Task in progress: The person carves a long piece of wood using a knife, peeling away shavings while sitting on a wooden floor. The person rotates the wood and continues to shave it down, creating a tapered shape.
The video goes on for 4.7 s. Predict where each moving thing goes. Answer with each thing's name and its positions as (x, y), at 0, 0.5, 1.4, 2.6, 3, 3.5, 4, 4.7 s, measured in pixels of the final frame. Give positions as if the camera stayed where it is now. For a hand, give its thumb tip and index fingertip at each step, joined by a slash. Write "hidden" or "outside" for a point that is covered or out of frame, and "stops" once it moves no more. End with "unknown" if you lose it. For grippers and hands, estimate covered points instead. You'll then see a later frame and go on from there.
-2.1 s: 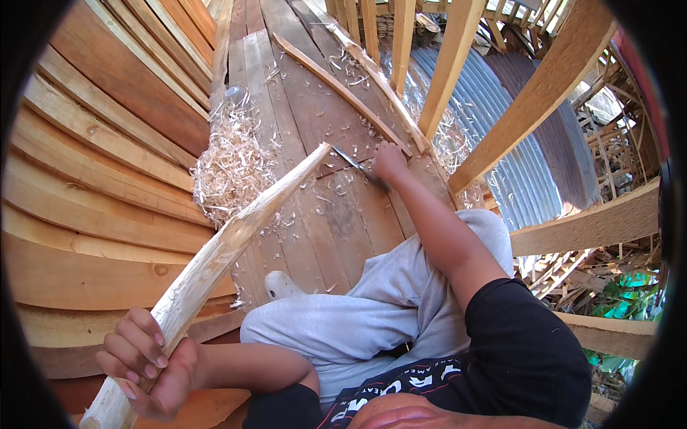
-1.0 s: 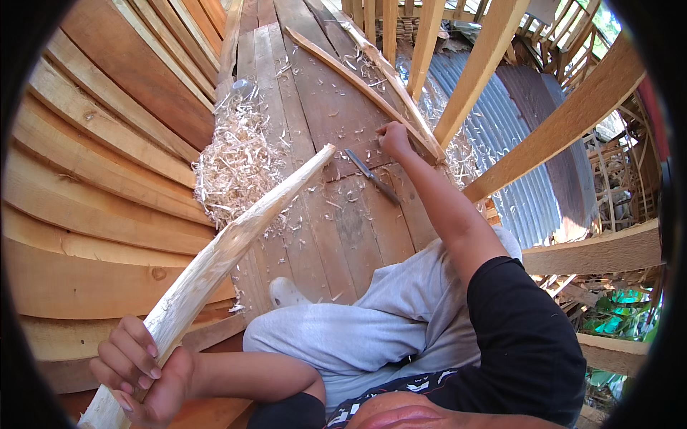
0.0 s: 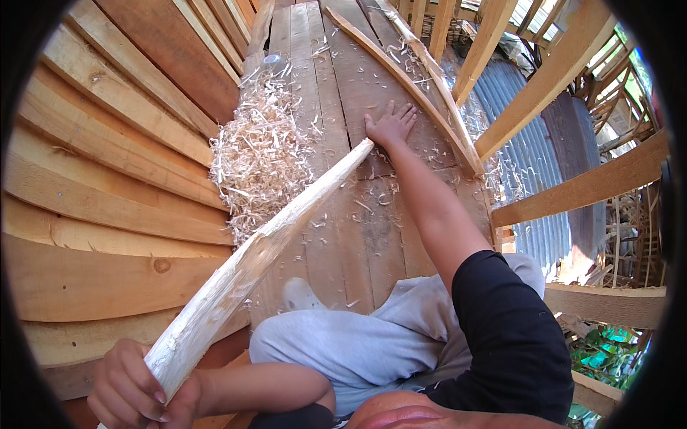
long pale carved wooden stick: (238, 273) (247, 270) (224, 293) (205, 380) (196, 380) (196, 315) (202, 329) (177, 366)
knife with dark handle: (403, 177) (403, 177) (405, 175) (388, 136) stops
left hand: outside outside outside/(135, 415) outside unknown
right hand: (371, 117)/(399, 101) (364, 112)/(367, 96) (401, 181)/(414, 176) (419, 174)/(425, 157) (405, 174)/(425, 157) (399, 164)/(419, 141) (423, 150)/(420, 145) (365, 183)/(379, 159)

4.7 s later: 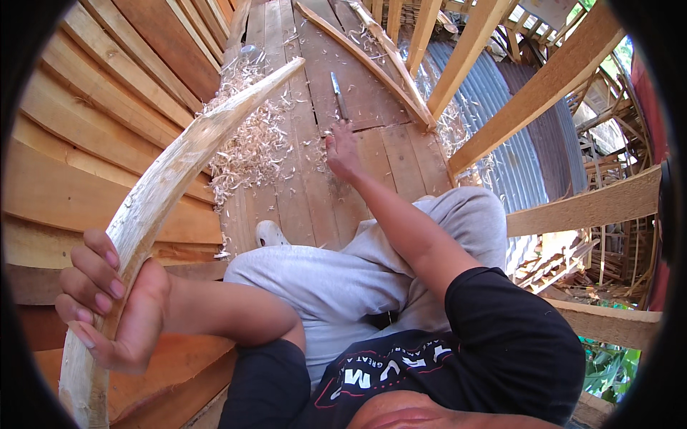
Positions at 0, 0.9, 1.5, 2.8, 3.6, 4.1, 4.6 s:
long pale carved wooden stick: (150, 199) (150, 199) (153, 195) (145, 219) (125, 138) (130, 122) (126, 113)
left hand: (81, 330)/(88, 314) (76, 324)/(83, 309) (75, 308)/(88, 302) (71, 312)/(83, 304) (129, 242)/(115, 217) (266, 362)/(243, 348) (278, 364)/(250, 355)
right hand: (324, 141)/(337, 123) (334, 155)/(349, 134) (333, 124)/(343, 108) (288, 133)/(316, 91) (325, 145)/(327, 141) (323, 145)/(323, 138) (325, 143)/(323, 134)

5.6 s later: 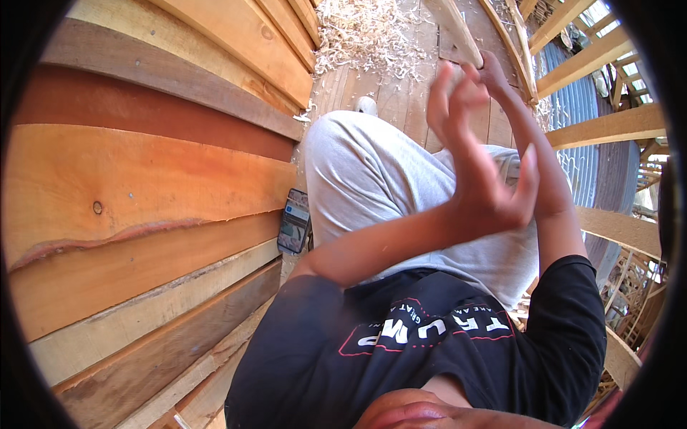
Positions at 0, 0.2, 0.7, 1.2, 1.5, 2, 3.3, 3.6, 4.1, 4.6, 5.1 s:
long pale carved wooden stick: (455, 27) (462, 17) outside outside outside outside outside outside outside stops
left hand: (517, 151)/(472, 87) (496, 26)/outside (473, 12)/(461, 3) (462, 22)/(450, 10) (460, 20)/(446, 9) (467, 28)/(453, 15) stops
right hand: (459, 66)/(461, 60) (465, 68)/(466, 57) (488, 61)/(481, 55) (475, 65)/(473, 66) (469, 73)/(486, 50) (467, 103)/(492, 94) (481, 78)/(470, 54) (489, 64)/(462, 53) (456, 40)/(466, 49) (476, 47)/(482, 47) (471, 45)/(474, 51)

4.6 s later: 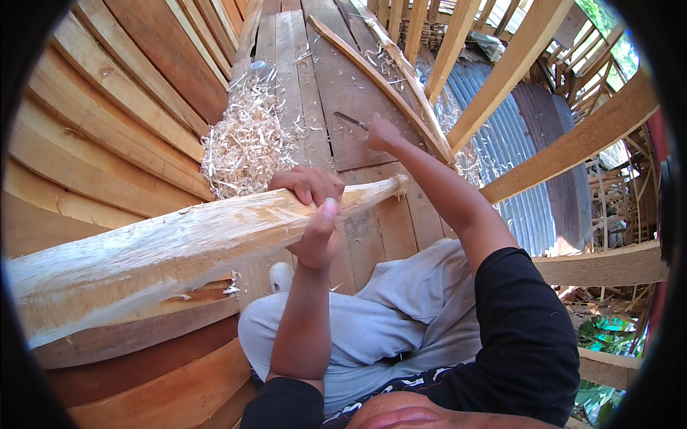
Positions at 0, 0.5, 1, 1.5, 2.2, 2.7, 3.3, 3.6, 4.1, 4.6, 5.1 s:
long pale carved wooden stick: (204, 240) (201, 244) (192, 231) (179, 225) (204, 279) (198, 294) (239, 306) (235, 282) (182, 291) (196, 279) (186, 276)
knife with dark handle: (357, 123) (356, 126) (366, 136) (395, 186) (383, 153) (361, 173) (363, 176) (323, 175) (314, 183) (352, 172) (324, 184)
left hand: (332, 207)/(305, 195) (331, 208)/(303, 196) (331, 205)/(304, 193) (328, 206)/(294, 171) (237, 241)/(251, 247) (271, 240)/(265, 241) (293, 319)/(262, 299) (264, 301)/(243, 283) (204, 280)/(210, 253) (219, 233)/(219, 240) (199, 234)/(198, 242)
right hand: (368, 133)/(375, 127) (363, 133)/(368, 140) (365, 132)/(370, 142) (392, 193)/(396, 190) (392, 169)/(396, 164) (370, 184)/(373, 190) (370, 188)/(373, 204) (351, 181)/(351, 189) (344, 186)/(346, 199) (365, 184)/(366, 188) (345, 189)/(351, 198)

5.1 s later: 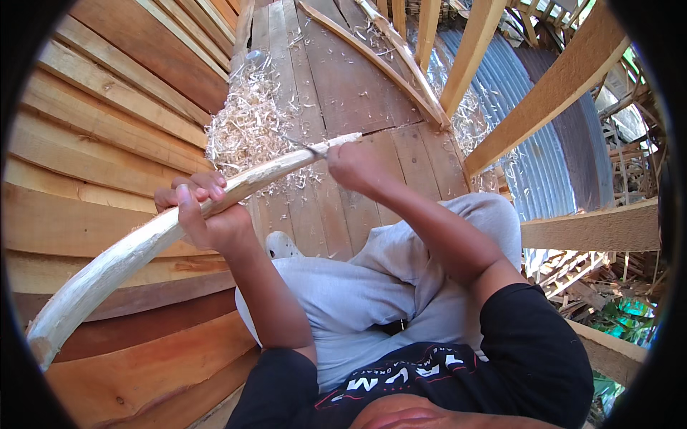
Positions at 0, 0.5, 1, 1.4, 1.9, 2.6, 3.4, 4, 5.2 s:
knife with dark handle: (311, 150) (330, 137) (330, 140) (349, 139) (320, 146) (329, 139) (328, 135) (334, 143) (329, 143)
left hand: (178, 191)/(181, 199) (201, 187)/(193, 193) (203, 190)/(192, 195) (206, 196)/(192, 197) (189, 188)/(183, 196) (202, 197)/(193, 201) (203, 202)/(192, 204) (203, 187)/(185, 200) (205, 187)/(182, 197)
right hand: (331, 154)/(342, 163) (349, 142)/(353, 155) (353, 141)/(355, 150) (364, 147)/(367, 153) (342, 143)/(345, 155) (349, 141)/(355, 149) (347, 138)/(352, 146) (353, 141)/(358, 152) (350, 143)/(356, 152)

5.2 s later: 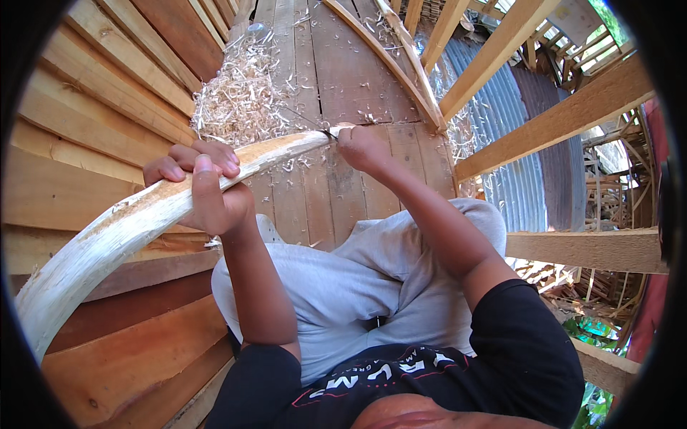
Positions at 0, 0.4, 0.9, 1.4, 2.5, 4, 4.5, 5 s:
long pale carved wooden stick: (161, 206) (158, 209) (154, 217) (169, 207) (180, 202) (190, 190) (179, 197) (184, 195)
knife with dark handle: (322, 131) (329, 133) (302, 138) (345, 129) (354, 131) (337, 131) (327, 133) (351, 130)
left hand: (203, 157)/(173, 167) (200, 162)/(170, 170) (196, 170)/(166, 178) (210, 171)/(177, 175) (204, 172)/(172, 177) (189, 168)/(166, 173) (191, 170)/(163, 175) (204, 163)/(171, 171)
right hand: (344, 133)/(347, 143) (346, 131)/(348, 141) (328, 143)/(332, 147) (354, 138)/(357, 146) (362, 143)/(366, 150) (354, 136)/(356, 146) (341, 142)/(344, 149) (362, 134)/(367, 146)

